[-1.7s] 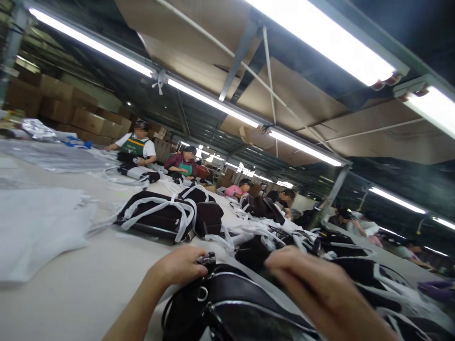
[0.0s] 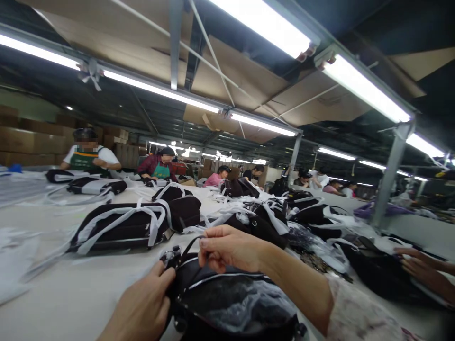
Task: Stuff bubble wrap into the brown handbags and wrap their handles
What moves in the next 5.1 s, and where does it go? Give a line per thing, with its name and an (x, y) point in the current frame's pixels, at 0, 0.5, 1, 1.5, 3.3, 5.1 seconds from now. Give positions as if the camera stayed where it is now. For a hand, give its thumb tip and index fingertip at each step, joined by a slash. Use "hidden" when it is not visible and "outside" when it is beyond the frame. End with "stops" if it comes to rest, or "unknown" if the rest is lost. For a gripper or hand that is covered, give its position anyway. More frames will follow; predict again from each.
dark brown handbag with white-wrapped handles: (231, 305) (215, 298) (218, 300) (217, 304) (217, 323) hidden
left hand: (160, 291)/(173, 291) (145, 268)/(142, 270) (150, 270)/(151, 263) (247, 250)/(251, 278) unknown
right hand: (197, 248)/(206, 253) (225, 242)/(213, 229) (277, 244)/(272, 240) (268, 272)/(269, 278) (245, 296)/(242, 310) unknown

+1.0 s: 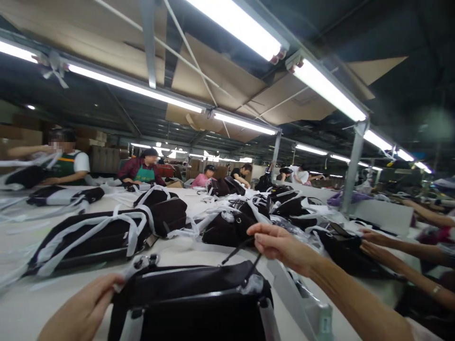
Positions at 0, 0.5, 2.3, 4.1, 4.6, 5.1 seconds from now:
dark brown handbag with white-wrapped handles: (192, 305) (188, 310) (184, 331) hidden (128, 312) (124, 307)
left hand: (117, 284)/(121, 276) (221, 249)/(225, 276) unknown
right hand: (249, 239)/(246, 236) (240, 268)/(241, 274) (215, 298)/(211, 312) unknown

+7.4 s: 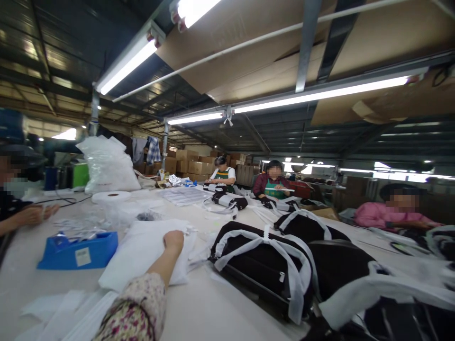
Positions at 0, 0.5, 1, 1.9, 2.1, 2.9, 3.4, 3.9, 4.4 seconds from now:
small white handle tie strip: hidden (209, 243) outside hidden hidden hidden hidden hidden hidden
left hand: (192, 239)/(188, 234) (215, 245)/(212, 244) outside unknown

